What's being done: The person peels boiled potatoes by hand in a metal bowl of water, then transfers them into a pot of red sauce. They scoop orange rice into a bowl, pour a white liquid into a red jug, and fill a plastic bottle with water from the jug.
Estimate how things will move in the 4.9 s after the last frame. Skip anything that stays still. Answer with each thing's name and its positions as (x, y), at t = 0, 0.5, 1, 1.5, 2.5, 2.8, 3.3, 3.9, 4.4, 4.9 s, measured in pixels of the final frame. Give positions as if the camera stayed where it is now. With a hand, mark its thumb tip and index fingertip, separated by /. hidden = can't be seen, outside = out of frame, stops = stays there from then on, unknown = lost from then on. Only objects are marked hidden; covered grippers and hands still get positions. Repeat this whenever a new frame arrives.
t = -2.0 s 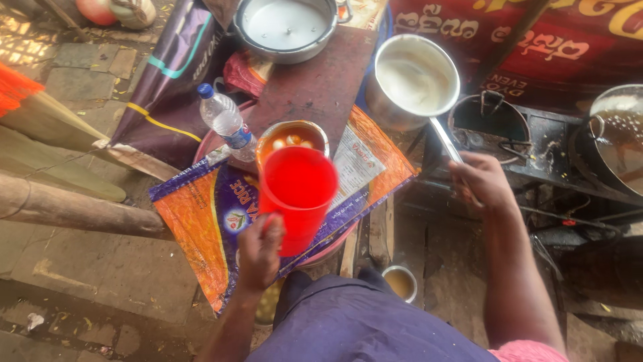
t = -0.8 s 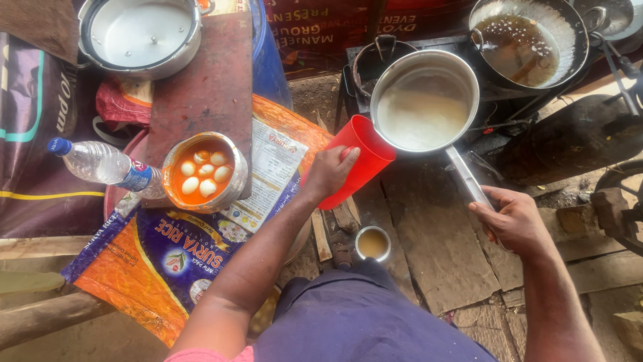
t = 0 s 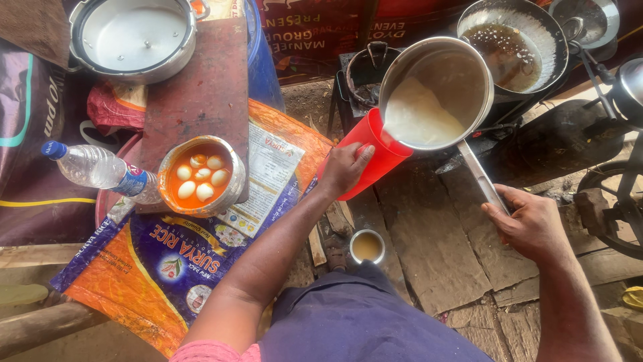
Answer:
red plastic jug: (372, 153) (381, 147) (377, 142) (373, 136) (180, 218) (106, 301) (97, 352) outside outside outside
steel saucepan with long handle: (436, 95) (445, 86) (441, 77) (426, 65) (240, 67) (168, 125) (166, 130) (166, 130) (166, 130) hidden
clear plastic bottle: (106, 172) (106, 172) (106, 172) (106, 172) (106, 172) (106, 172) (106, 172) (123, 193) outside outside
blue bottle cap: (52, 150) (52, 150) (52, 150) (52, 150) (52, 150) (52, 150) (52, 150) (78, 170) outside outside
left hand: (371, 147)/(361, 161) (376, 144)/(367, 153) (372, 138)/(370, 144) (366, 131)/(364, 139) (246, 208)/(259, 219) (205, 289)/(224, 271) (181, 353)/(200, 352) outside outside outside
right hand: (485, 204)/(488, 185) (490, 204)/(494, 183) (487, 201)/(494, 179) (483, 200)/(488, 176) (330, 110)/(323, 107) (252, 120)/(250, 119) (129, 181)/(110, 126) (148, 229)/(136, 203) outside outside

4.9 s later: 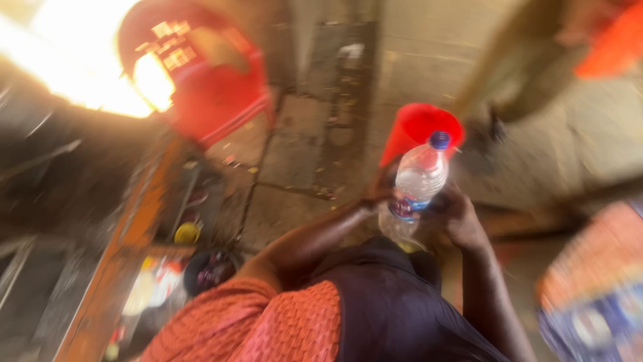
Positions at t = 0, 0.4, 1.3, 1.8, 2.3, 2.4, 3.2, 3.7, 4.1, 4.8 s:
red plastic jug: (416, 131) (212, 95) outside outside outside outside outside outside (16, 78) outside
clear plastic bottle: (415, 188) (311, 139) (141, 116) (149, 132) (155, 188) (142, 192) (129, 153) (207, 296) (198, 247) (123, 145)
blue bottle cap: (439, 140) (301, 99) (113, 96) (140, 105) (97, 133) (86, 140) hidden hidden hidden hidden
left hand: (418, 188)/(421, 160) (319, 155)/(299, 117) (153, 113)/(133, 109) (161, 132)/(132, 135) (164, 191)/(160, 178) (152, 194)/(149, 174) (141, 153)/(96, 141) (188, 253)/(184, 273) (204, 232)/(169, 237) (138, 143)/(101, 144)
right hand: (429, 217)/(430, 185) (324, 139)/(312, 123) (141, 112)/(136, 111) (127, 91)/(136, 96) (110, 145)/(106, 145) (107, 145)/(93, 142) (113, 142)/(100, 143) (139, 78)/(135, 68) (144, 92)/(155, 91) (136, 39)/(138, 37)

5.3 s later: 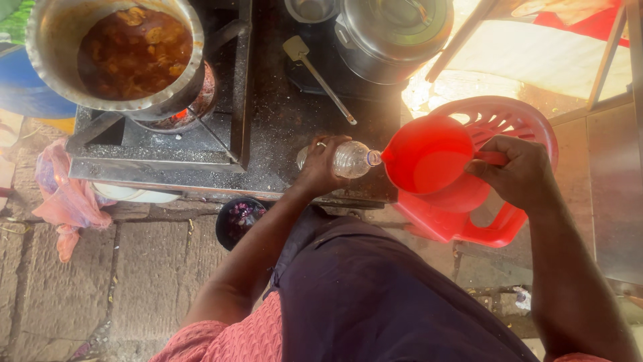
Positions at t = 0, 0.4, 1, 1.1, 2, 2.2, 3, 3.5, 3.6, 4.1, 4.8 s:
red plastic jug: (437, 161) (427, 165) (422, 167) (421, 167) (416, 165) (414, 164) (405, 157) (401, 156) (401, 155) stops
left hand: (347, 183)/(348, 137) (348, 185)/(348, 138) (348, 183)/(348, 138) (348, 184)/(348, 138) (355, 186)/(349, 139) (354, 186)/(350, 140) (359, 187)/(351, 141) stops
right hand: (470, 166)/(480, 159) (459, 167)/(474, 155) (447, 167)/(464, 155) (446, 167)/(464, 155) (441, 164)/(455, 148) (441, 164)/(456, 149) (436, 161)/(462, 153) stops

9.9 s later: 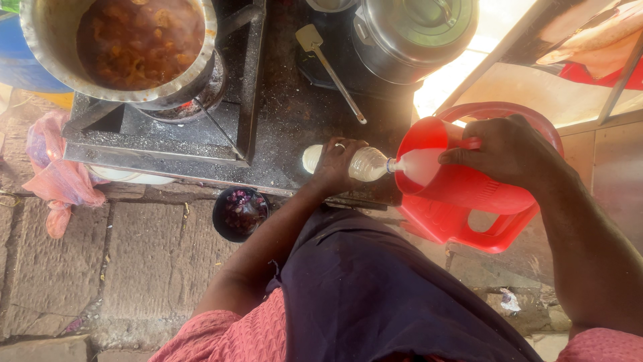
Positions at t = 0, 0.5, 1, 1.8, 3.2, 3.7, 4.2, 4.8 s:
right hand: (446, 160)/(470, 155) (446, 158)/(470, 154) (446, 158)/(472, 155) (446, 158)/(472, 154) (444, 155)/(470, 149) (445, 154)/(470, 144) (444, 152)/(463, 140) (442, 152)/(464, 140)

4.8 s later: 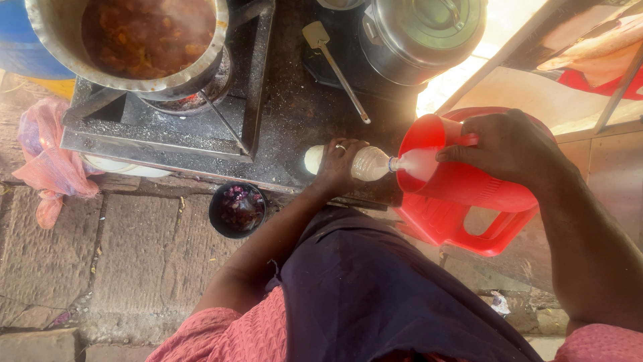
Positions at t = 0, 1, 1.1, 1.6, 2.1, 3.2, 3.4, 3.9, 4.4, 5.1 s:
right hand: (443, 157)/(465, 146) (442, 156)/(461, 140) (441, 157)/(459, 138) (440, 155)/(452, 131) (437, 154)/(449, 126) (438, 152)/(441, 126) (437, 152)/(443, 128) (435, 152)/(444, 129) (433, 154)/(441, 127) (433, 156)/(447, 131)

